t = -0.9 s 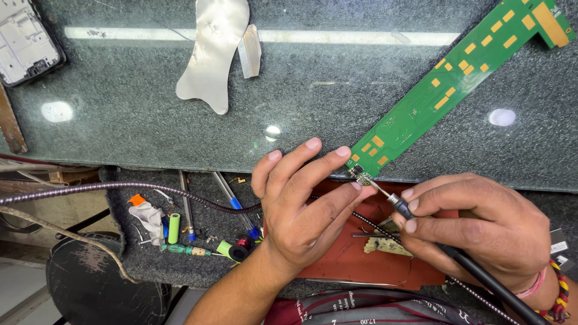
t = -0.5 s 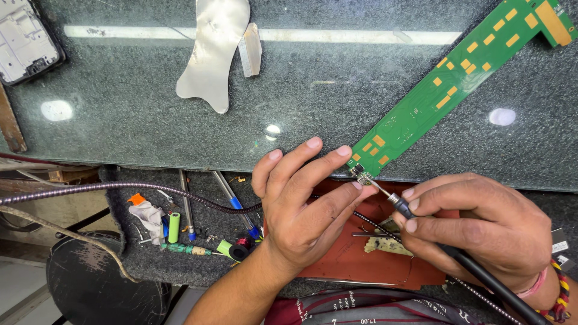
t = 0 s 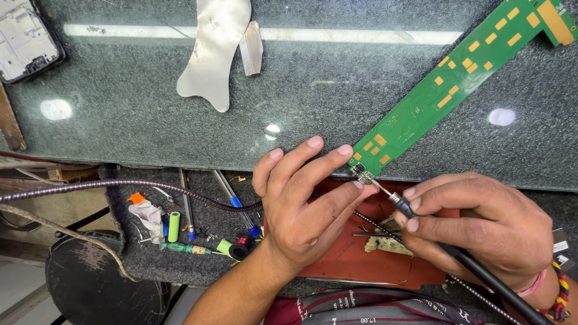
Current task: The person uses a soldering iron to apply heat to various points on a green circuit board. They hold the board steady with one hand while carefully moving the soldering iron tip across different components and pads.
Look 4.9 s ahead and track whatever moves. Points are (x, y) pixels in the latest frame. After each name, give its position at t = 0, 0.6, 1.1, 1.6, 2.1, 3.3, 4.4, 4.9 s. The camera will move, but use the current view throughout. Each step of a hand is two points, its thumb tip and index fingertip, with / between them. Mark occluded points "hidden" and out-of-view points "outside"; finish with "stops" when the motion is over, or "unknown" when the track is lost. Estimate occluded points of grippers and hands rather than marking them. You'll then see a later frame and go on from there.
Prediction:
green circuit board: (454, 81) (452, 80) (453, 80) (453, 80) (454, 80) (456, 80) (464, 144) (455, 150)
black soldering iron: (457, 253) (456, 253) (456, 253) (457, 253) (459, 253) (461, 254) (560, 243) outside
left hand: (371, 192)/(359, 191) (369, 193)/(358, 191) (369, 193)/(358, 191) (370, 190)/(357, 191) (371, 192)/(357, 191) (370, 192)/(357, 191) (365, 200)/(362, 190) (352, 191)/(361, 186)
right hand: (397, 229)/(414, 222) (395, 228)/(415, 222) (396, 229)/(416, 223) (398, 227)/(418, 222) (401, 234)/(419, 224) (401, 232)/(423, 224) (502, 195)/(551, 199) (550, 184)/outside

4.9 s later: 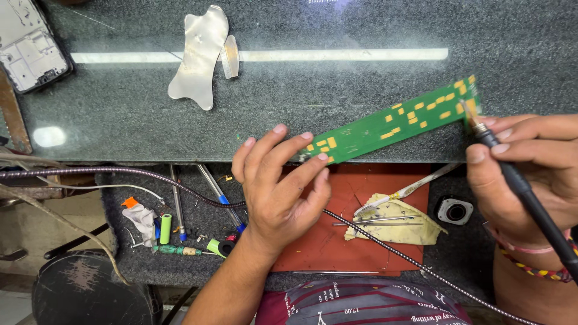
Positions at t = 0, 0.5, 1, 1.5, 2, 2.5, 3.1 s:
green circuit board: (394, 125) (374, 132) (338, 107) (350, 108) stops
black soldering iron: (517, 181) (543, 182) (536, 203) (515, 212) (504, 217) stops
left hand: (319, 169)/(323, 160) (415, 204)/(419, 167) (417, 191)/(388, 133) (419, 194)/(402, 134) (414, 187)/(401, 134) stops
right hand: (476, 150)/(502, 150) (494, 140)/(518, 139) (485, 166)/(507, 163) (459, 189)/(482, 189) (451, 201)/(470, 194) stops

